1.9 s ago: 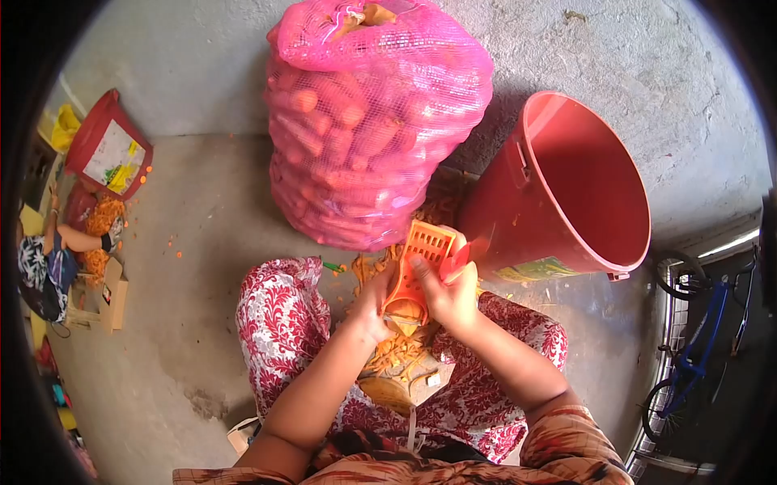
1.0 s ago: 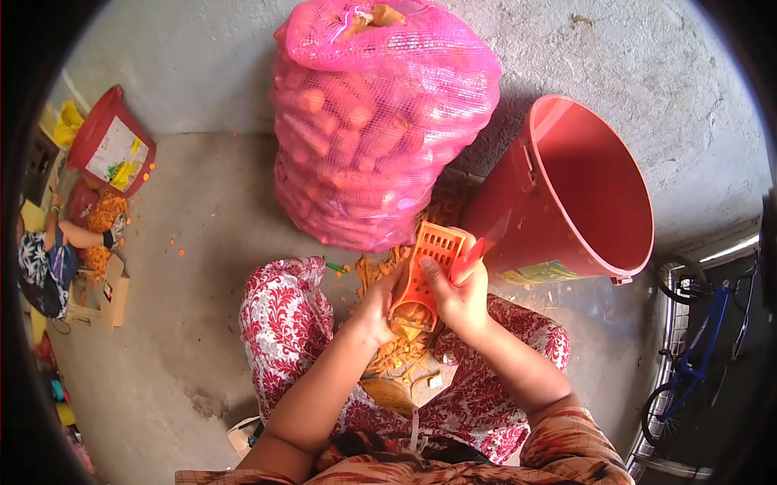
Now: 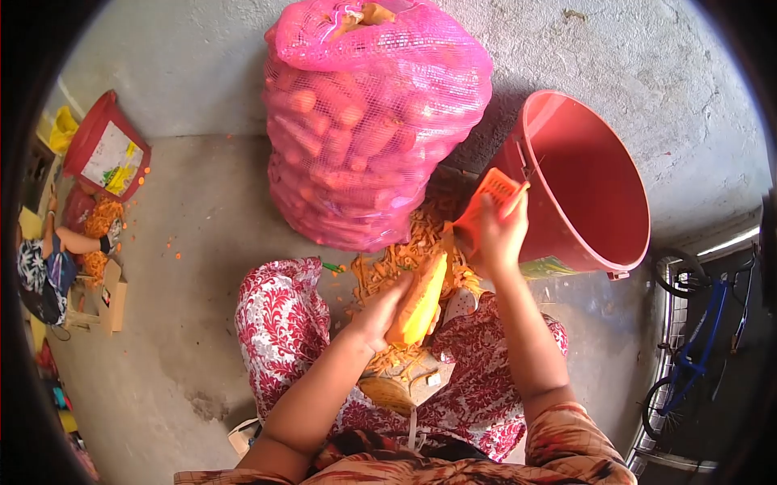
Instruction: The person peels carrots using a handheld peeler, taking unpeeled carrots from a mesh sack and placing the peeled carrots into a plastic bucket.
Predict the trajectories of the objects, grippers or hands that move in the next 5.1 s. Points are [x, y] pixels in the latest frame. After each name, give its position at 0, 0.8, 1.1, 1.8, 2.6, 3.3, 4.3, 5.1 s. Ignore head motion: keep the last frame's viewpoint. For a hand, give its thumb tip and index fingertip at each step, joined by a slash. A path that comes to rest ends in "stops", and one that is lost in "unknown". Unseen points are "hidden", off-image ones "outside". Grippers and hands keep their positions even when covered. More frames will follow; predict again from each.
thick carrot: [419, 298] [418, 298] [407, 293] [401, 288] [390, 270] [388, 274] [379, 274] [397, 277]
orange plastic peeler: [486, 209] [475, 210] [469, 223] [502, 201] [451, 306] [432, 320] [427, 312] [441, 270]
red-handled knife: [520, 194] [513, 190] [523, 200] [558, 187] [426, 274] [417, 285] [418, 279] [471, 231]
left hand: [407, 272]/[437, 287] [405, 276]/[434, 290] [395, 266]/[423, 272] [390, 267]/[414, 275] [401, 283]/[381, 265] [389, 294]/[380, 272] [376, 258]/[389, 255] [383, 280]/[396, 248]
right hand: [486, 197]/[501, 188] [474, 203]/[488, 194] [462, 218]/[475, 202] [511, 188]/[526, 178] [443, 302]/[443, 286] [424, 314]/[420, 310] [421, 304]/[420, 301] [439, 256]/[436, 243]

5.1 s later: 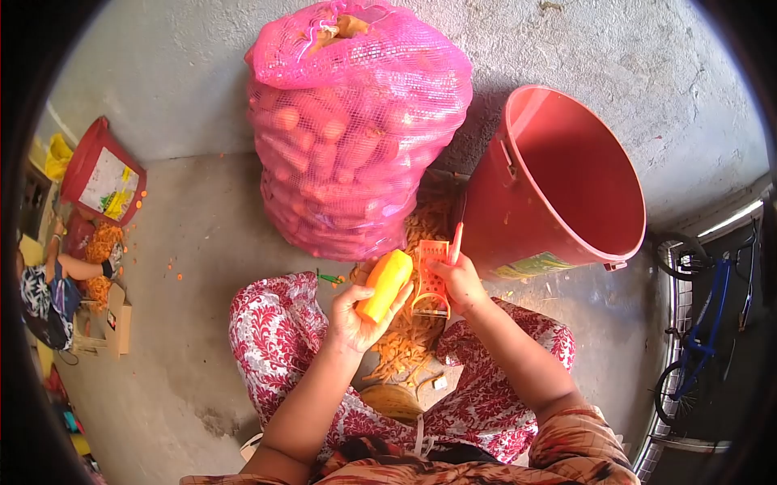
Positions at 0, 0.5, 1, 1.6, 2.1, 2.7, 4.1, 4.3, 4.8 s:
thick carrot: [385, 286] [381, 280] [382, 280] [379, 275] [398, 282] [410, 296] [416, 320] [410, 311] [419, 322]
orange plastic peeler: [432, 275] [433, 314] [435, 297] [449, 282] [451, 243] [473, 219] [471, 212] [465, 220] [473, 215]
red-handled knife: [459, 234] [403, 282] [409, 271] [429, 249] [490, 213] [518, 192] [510, 186] [512, 185] [513, 192]
left hand: [371, 291]/[382, 258] [374, 291]/[383, 247] [376, 292]/[384, 250] [389, 295]/[374, 260] [403, 305]/[391, 276] [418, 313]/[410, 283] [420, 349]/[428, 312] [421, 339]/[422, 298] [426, 337]/[426, 307]
right hand: [428, 261]/[425, 249] [428, 297]/[427, 282] [441, 282]/[437, 268] [442, 265]/[443, 253] [459, 220]/[455, 217] [480, 200]/[479, 201] [480, 198]/[480, 190] [476, 194]/[471, 195] [480, 199]/[478, 200]

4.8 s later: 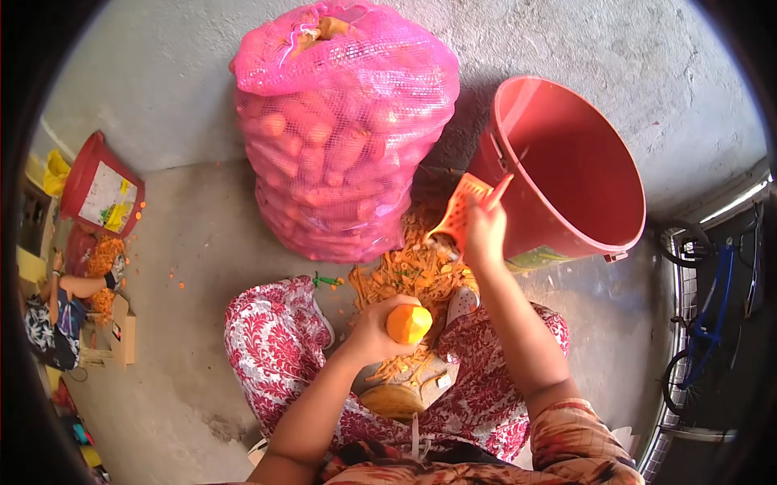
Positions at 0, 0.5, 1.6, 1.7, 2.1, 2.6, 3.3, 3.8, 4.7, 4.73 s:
thick carrot: [409, 324] [422, 353] hidden hidden hidden hidden hidden hidden hidden hidden
long tapered carrot: hidden hidden hidden hidden hidden [319, 45] [222, 59] [377, 264] [405, 283] [402, 282]
orange plastic peeler: [461, 212] [449, 300] [437, 329] [437, 329] [437, 333] [432, 328] [418, 296] [444, 234] [500, 190] [491, 194]
red-handled knife: [503, 186] [419, 270] [376, 310] [376, 310] [376, 317] [373, 316] [380, 268] [495, 177] [564, 168] [556, 172]
left hand: [418, 339]/[416, 309] [401, 373]/[412, 345] [304, 83]/[304, 86] [304, 94]/[302, 91] [311, 96]/[305, 97] [307, 61]/[304, 56] [183, 52]/[240, 6] [357, 231]/[387, 244] [394, 257]/[423, 278] [394, 257]/[423, 277]
right hand: [468, 195]/[466, 196] [442, 289]/[443, 282] [418, 313]/[408, 301] [417, 316]/[408, 302] [415, 319]/[404, 306] [408, 315]/[401, 306] [405, 280]/[404, 266] [448, 200]/[443, 196] [523, 166]/[526, 167] [511, 170]/[516, 168]

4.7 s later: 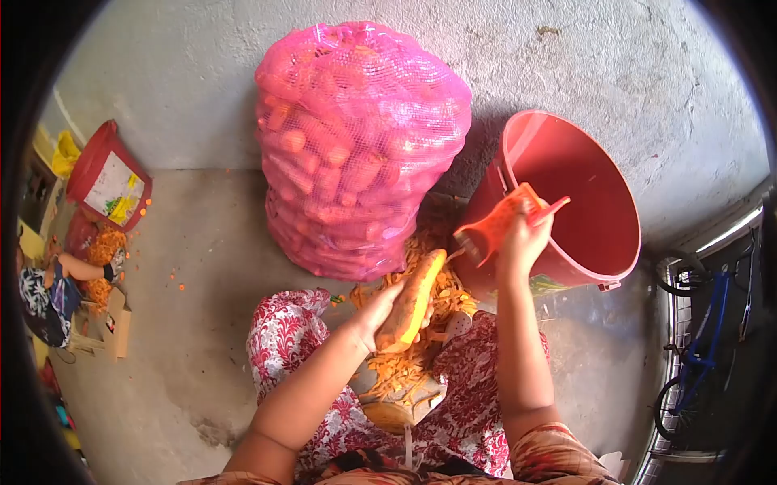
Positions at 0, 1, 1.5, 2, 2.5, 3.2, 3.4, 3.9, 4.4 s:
long tapered carrot: [412, 301] [411, 301] [393, 319] [404, 297] [399, 322] [398, 327] [403, 320] [397, 299] [402, 313]
orange plastic peeler: [498, 224] [516, 232] [417, 287] [449, 264] [415, 285] [410, 287] [447, 252] [421, 286] [420, 277]
red-handled knife: [557, 206] [589, 226] [479, 257] [522, 240] [464, 242] [465, 251] [503, 232] [492, 252] [478, 236]
left hand: [406, 277]/[432, 296] [410, 276]/[437, 288] [404, 273]/[430, 282] [398, 270]/[426, 280] [402, 265]/[427, 272] [400, 276]/[422, 287] [413, 290]/[426, 313] [396, 272]/[424, 275] [404, 266]/[428, 268]
right hand: [517, 203]/[521, 202] [552, 210]/[553, 208] [435, 257]/[446, 244] [466, 240]/[473, 228] [422, 257]/[434, 243] [420, 260]/[431, 247] [464, 233]/[476, 222] [434, 255]/[447, 244] [435, 247]/[442, 240]

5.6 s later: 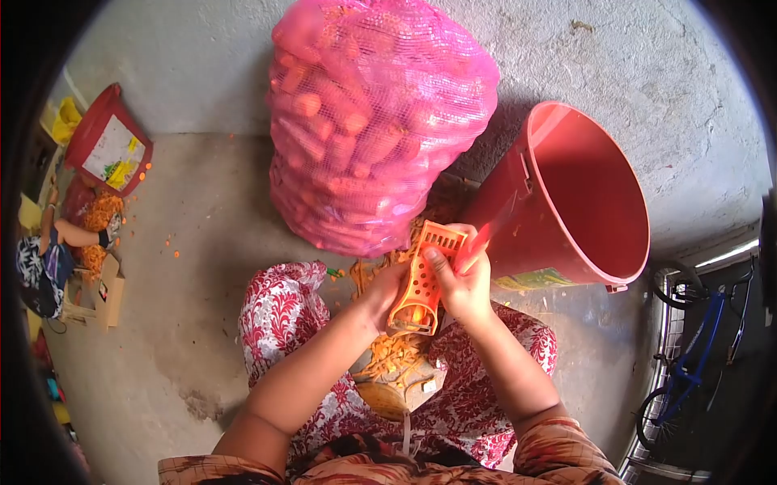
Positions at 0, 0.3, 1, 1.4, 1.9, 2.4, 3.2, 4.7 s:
long tapered carrot: [410, 313] [424, 299] [411, 300] [421, 293] [406, 266] [427, 286] [410, 301] [428, 279]
orange plastic peeler: [426, 276] [507, 210] [431, 265] [479, 223] [430, 262] [501, 210] [428, 268] [522, 208]
red-handled knife: [484, 236] [556, 199] [500, 233] [530, 207] [505, 240] [547, 201] [486, 238] [585, 202]
left hand: [415, 254]/[438, 264] [422, 272]/[440, 297] [413, 254]/[436, 265] [415, 266]/[439, 286] [404, 244]/[428, 250] [416, 261]/[439, 274] [408, 247]/[431, 257] [418, 260]/[437, 276]
right hand: [429, 249]/[440, 234] [526, 189]/[534, 189] [441, 238]/[453, 222] [487, 205]/[496, 200] [439, 237]/[452, 222] [522, 188]/[531, 185] [435, 241]/[446, 228] [544, 189]/[546, 187]

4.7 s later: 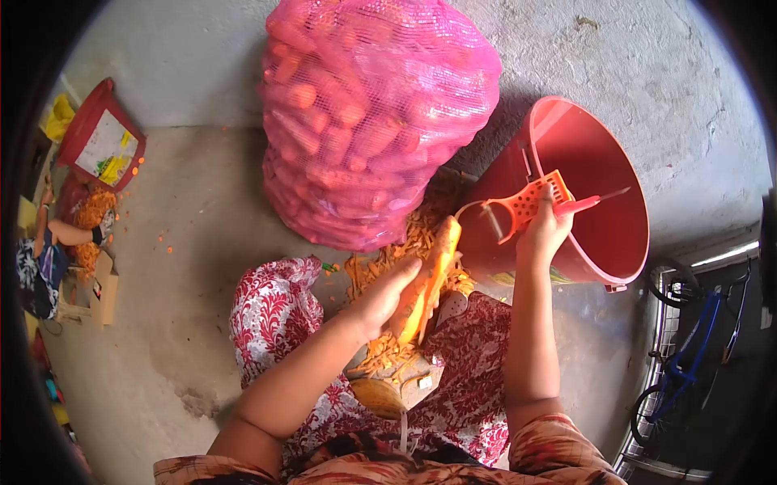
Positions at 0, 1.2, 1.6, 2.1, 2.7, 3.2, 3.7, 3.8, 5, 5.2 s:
long tapered carrot: [426, 280] [412, 277] [408, 261] [428, 285] [416, 257] [422, 274] [414, 276] [411, 273] [385, 236] [387, 236]
orange plastic peeler: [524, 206] [490, 222] [429, 268] [508, 205] [434, 267] [469, 232] [495, 218] [490, 219] [447, 302] [443, 285]
red-handled knife: [590, 201] [565, 208] [496, 241] [559, 196] [501, 236] [531, 213] [560, 199] [551, 200] [428, 252] [462, 247]
left hand: [415, 259]/[435, 276] [408, 254]/[431, 266] [406, 249]/[429, 257] [423, 265]/[441, 275] [408, 249]/[433, 254] [418, 260]/[444, 273] [429, 282]/[432, 262] [425, 293]/[420, 258] [386, 241]/[380, 226] [382, 247]/[376, 228]
right hand: [547, 187]/[550, 185] [509, 199]/[514, 194] [439, 242]/[451, 230] [531, 182]/[545, 185] [445, 238]/[457, 228] [481, 214]/[490, 208] [516, 191]/[520, 187] [506, 196]/[512, 192] [440, 283]/[438, 267] [449, 266]/[449, 248]

